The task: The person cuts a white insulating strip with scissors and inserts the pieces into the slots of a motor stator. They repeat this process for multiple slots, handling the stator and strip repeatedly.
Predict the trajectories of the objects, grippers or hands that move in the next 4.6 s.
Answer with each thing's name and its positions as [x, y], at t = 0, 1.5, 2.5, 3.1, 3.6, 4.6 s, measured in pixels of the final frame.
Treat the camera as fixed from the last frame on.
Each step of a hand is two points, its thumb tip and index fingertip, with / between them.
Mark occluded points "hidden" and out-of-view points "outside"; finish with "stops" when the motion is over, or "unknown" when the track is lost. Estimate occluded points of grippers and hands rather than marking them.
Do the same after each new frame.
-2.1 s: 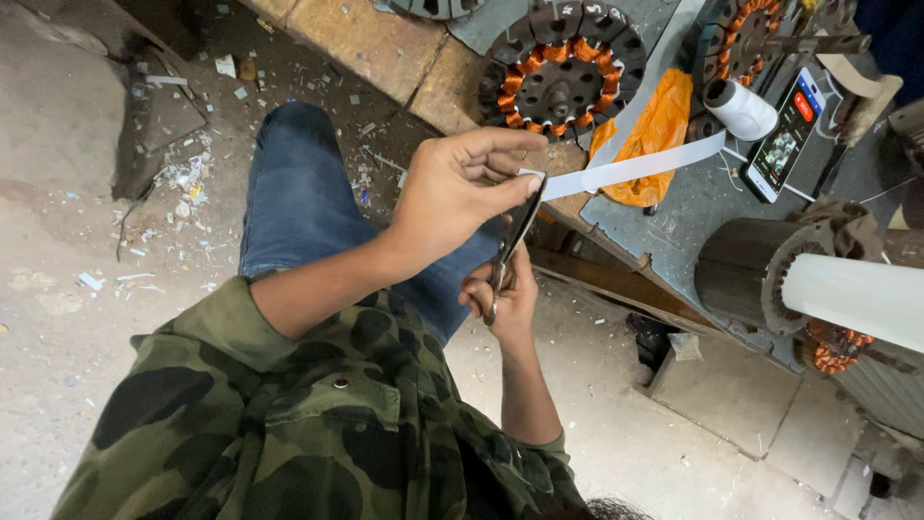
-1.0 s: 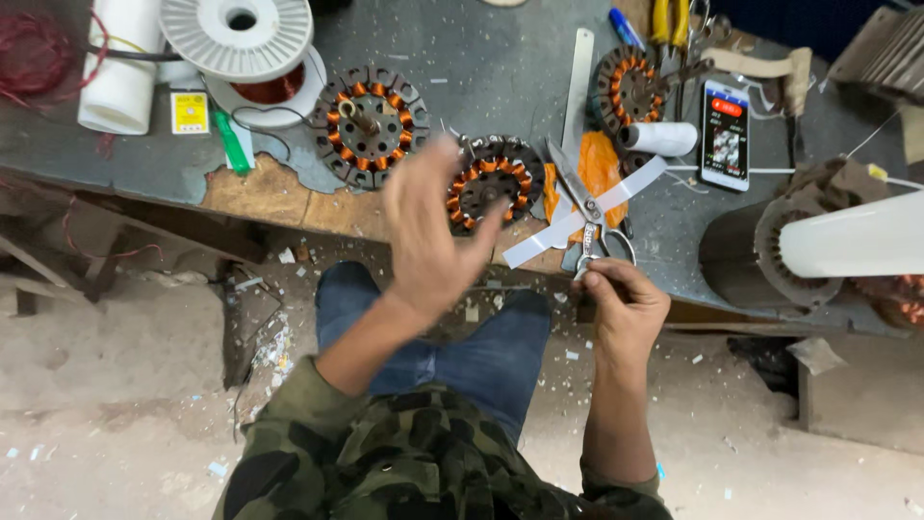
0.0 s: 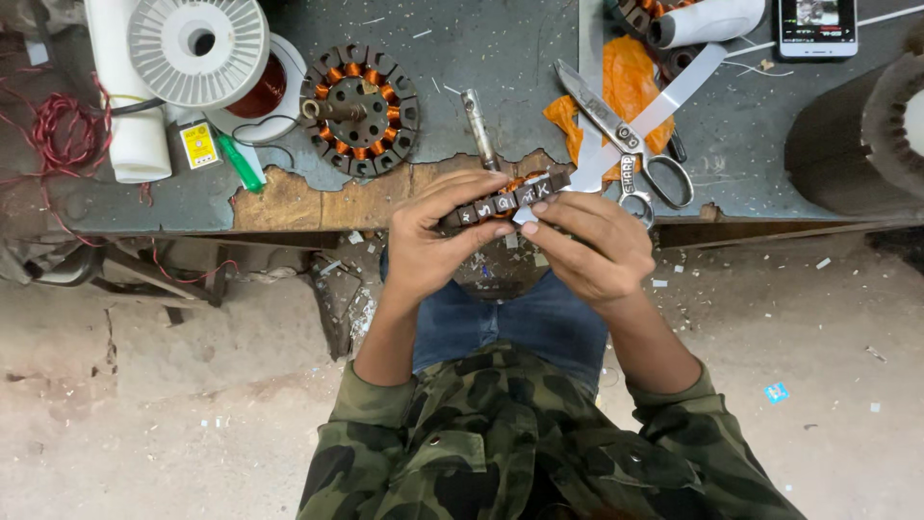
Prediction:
copper-wound stator with white markings: [504, 199] [518, 201] [523, 213] [520, 235] [524, 232] [520, 198]
left hand: [508, 231]/[499, 179] [521, 223]/[522, 177] [525, 241]/[528, 190] [531, 261]/[527, 227] [532, 261]/[529, 224] [537, 227]/[526, 161]
right hand: [527, 226]/[529, 221] [547, 227]/[534, 216] [561, 236]/[544, 219] [544, 239]/[559, 226] [561, 232]/[561, 224] [554, 206]/[603, 179]

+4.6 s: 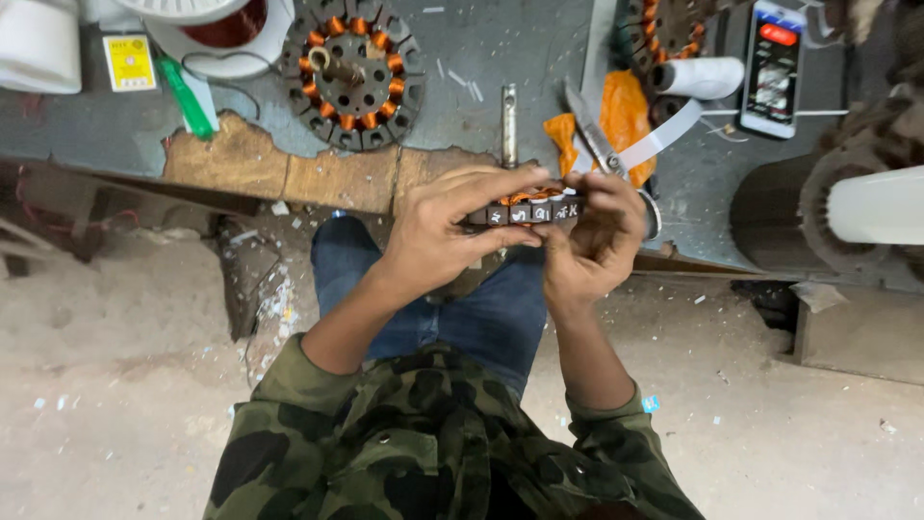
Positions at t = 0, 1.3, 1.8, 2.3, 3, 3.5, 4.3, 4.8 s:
large metal scissors: [614, 162] [614, 162] [614, 162] [616, 174] [689, 276] [538, 285] [553, 273] [537, 279]
long white insulating strip: [641, 150] [641, 150] [641, 150] [611, 174] [615, 174] [603, 183] [605, 172] [605, 173]
copper-wound stator with white markings: [520, 209] [515, 181] [505, 150] stops
left hand: [527, 241]/[532, 173] [519, 209]/[522, 155] [508, 134]/[503, 98] [494, 240]/[529, 224] [521, 228]/[515, 194] [514, 226]/[511, 197] [517, 226]/[513, 183] [518, 225]/[508, 183]
right hand: [541, 222]/[593, 205] [540, 186]/[545, 189] [541, 166]/[538, 142] [622, 235]/[626, 201] [633, 305]/[675, 265] [528, 342]/[532, 264] [534, 322]/[542, 253] [509, 330]/[530, 254]

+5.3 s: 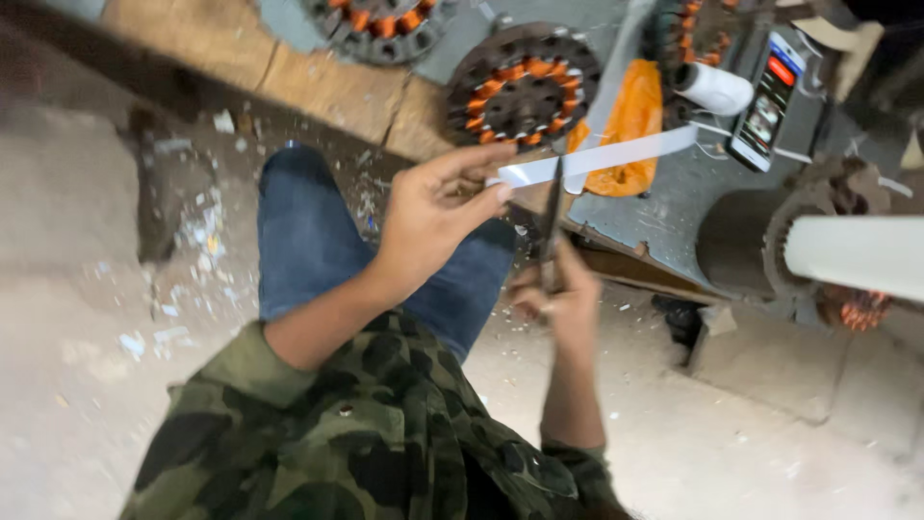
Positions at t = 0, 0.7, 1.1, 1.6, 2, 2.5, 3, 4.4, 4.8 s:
large metal scissors: [550, 231] [606, 150] stops
long white insulating strip: [601, 157] [626, 150] stops
copper-wound stator with white markings: [523, 91] [523, 91] [523, 91] [513, 120] [526, 163] [530, 162] [536, 155] [516, 186] [506, 201]
small white insulation piece: [494, 182] [424, 210] [472, 214] [546, 221] [523, 191] [532, 188] [535, 179] hidden hidden
left hand: [503, 192]/[507, 149] [417, 211]/[416, 180] [462, 149]/[447, 94] [490, 136]/[501, 82] [490, 195]/[513, 139] [503, 197]/[522, 144] [510, 189]/[530, 144] [505, 229]/[519, 155] [501, 245]/[516, 203]
right hand: [504, 284]/[538, 221] [503, 258]/[531, 209] [538, 264]/[543, 253] [548, 228]/[573, 218] [507, 202]/[530, 201] [532, 190]/[539, 193] [521, 189]/[531, 186] [512, 207]/[553, 160] [520, 215]/[533, 206]

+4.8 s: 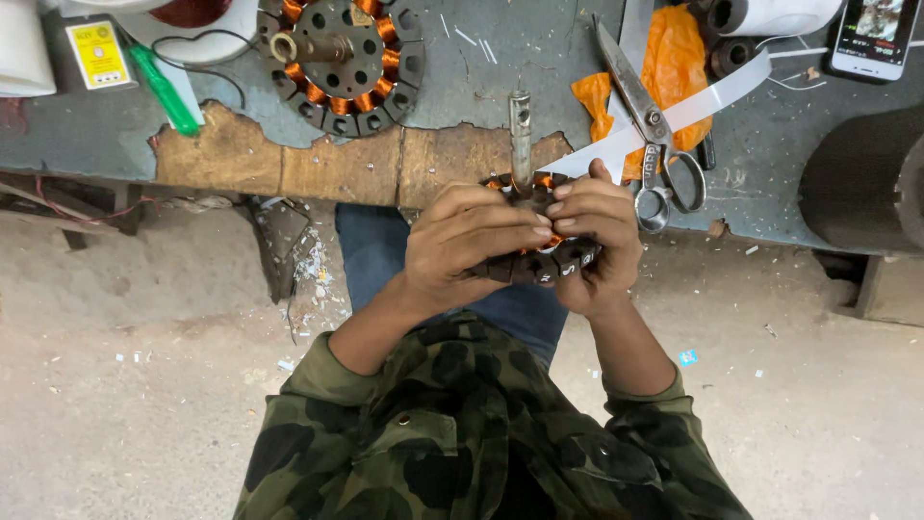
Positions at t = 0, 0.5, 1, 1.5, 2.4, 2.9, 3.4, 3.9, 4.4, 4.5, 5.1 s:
large metal scissors: [654, 126] [654, 126] [654, 126] [654, 126] [663, 143] [829, 244] [578, 299] [571, 266] [572, 256] [578, 251] [568, 264]
long white insulating strip: [671, 117] [671, 117] [671, 117] [671, 117] [671, 117] [661, 169] [651, 159] [653, 164] [652, 136] [655, 134] [647, 136]
copper-wound stator with white markings: [531, 234] [525, 211] [522, 169] [515, 131] stops
left hand: [541, 272]/[544, 232] [524, 216]/[484, 139] [531, 203]/[526, 140] [526, 107]/[519, 64] [509, 208]/[543, 180] [527, 239]/[550, 224] [545, 214]/[545, 180] [548, 208]/[544, 171] [548, 206]/[546, 174] [548, 208]/[549, 179] [542, 216]/[533, 164]
right hand: [558, 234]/[570, 221] [550, 208]/[575, 176] [556, 167]/[563, 173] [579, 144]/[577, 114] [692, 206]/[711, 156] [722, 281]/[819, 258] [551, 336]/[573, 275] [541, 322]/[561, 239] [547, 306]/[564, 232] [558, 303]/[568, 230] [541, 313]/[559, 233]

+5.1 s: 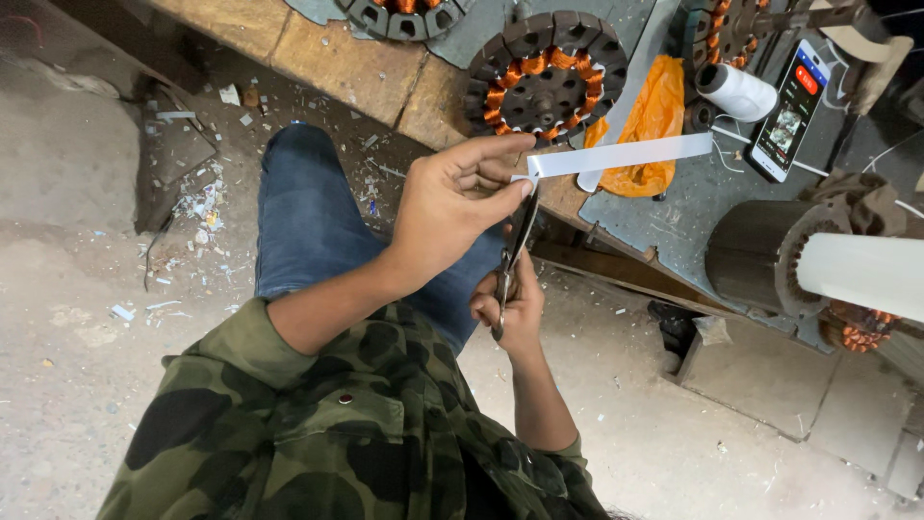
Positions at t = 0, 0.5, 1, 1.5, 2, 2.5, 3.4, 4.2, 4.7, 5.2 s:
large metal scissors: [514, 254] [547, 236] [629, 156] stops
copper-wound stator with white markings: [546, 81] [546, 81] [546, 81] [546, 81] [528, 133] [530, 150] [542, 152] [551, 165] stops
small white insulation piece: [521, 181] [520, 183] [513, 210] [572, 206] [554, 180] [539, 175] [551, 175] [569, 187] [574, 187] [576, 179]
left hand: [523, 188]/[529, 139] [521, 194]/[532, 156] [499, 212]/[513, 193] [539, 84]/outside [504, 161]/[526, 98] [508, 183]/[525, 127] [519, 178]/[550, 132] [518, 192]/[555, 144] [523, 189]/[561, 141] [527, 183]/[563, 134]
right hand: [473, 297]/[509, 227] [498, 289]/[535, 227] [615, 205]/[634, 170] [579, 214]/[592, 203] [546, 192]/[564, 193] [533, 190]/[549, 185] [539, 194]/[554, 183] [560, 221]/[569, 188] [567, 222]/[576, 186] [580, 209]/[582, 181]

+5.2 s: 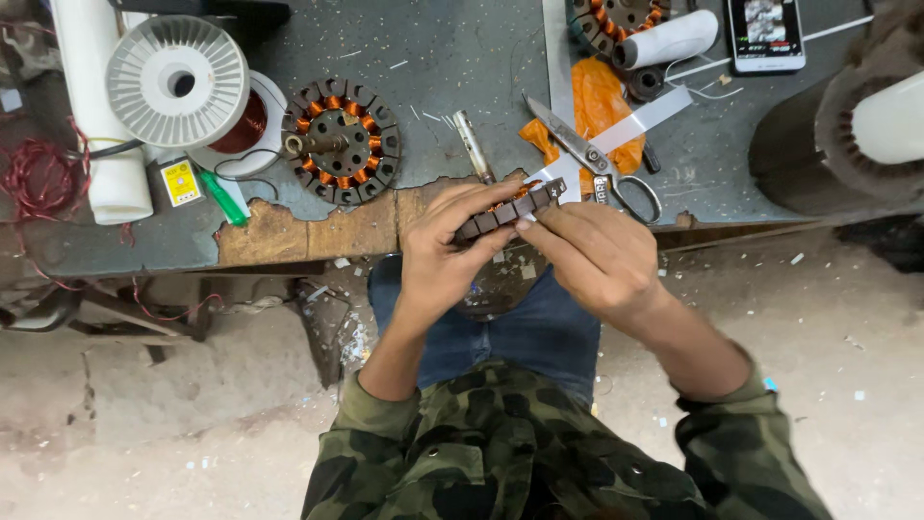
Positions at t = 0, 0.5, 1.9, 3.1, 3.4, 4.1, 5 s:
copper-wound stator with white markings: [508, 211] [490, 207] [488, 202] [494, 218] [495, 220] [496, 213] [502, 211]
small white insulation piece: [528, 218] hidden hidden hidden hidden [525, 255] [531, 246]
left hand: [511, 234]/[509, 187] [497, 230]/[488, 186] [500, 226]/[498, 181] [504, 246]/[494, 203] [502, 251]/[493, 209] [497, 256]/[489, 213] [503, 253]/[497, 210]
right hand: [552, 235]/[529, 219] [665, 407]/[706, 394] [538, 208]/[529, 207] [675, 473]/[652, 476] [586, 278]/[590, 275] [523, 276]/[525, 259] [533, 257]/[513, 249]

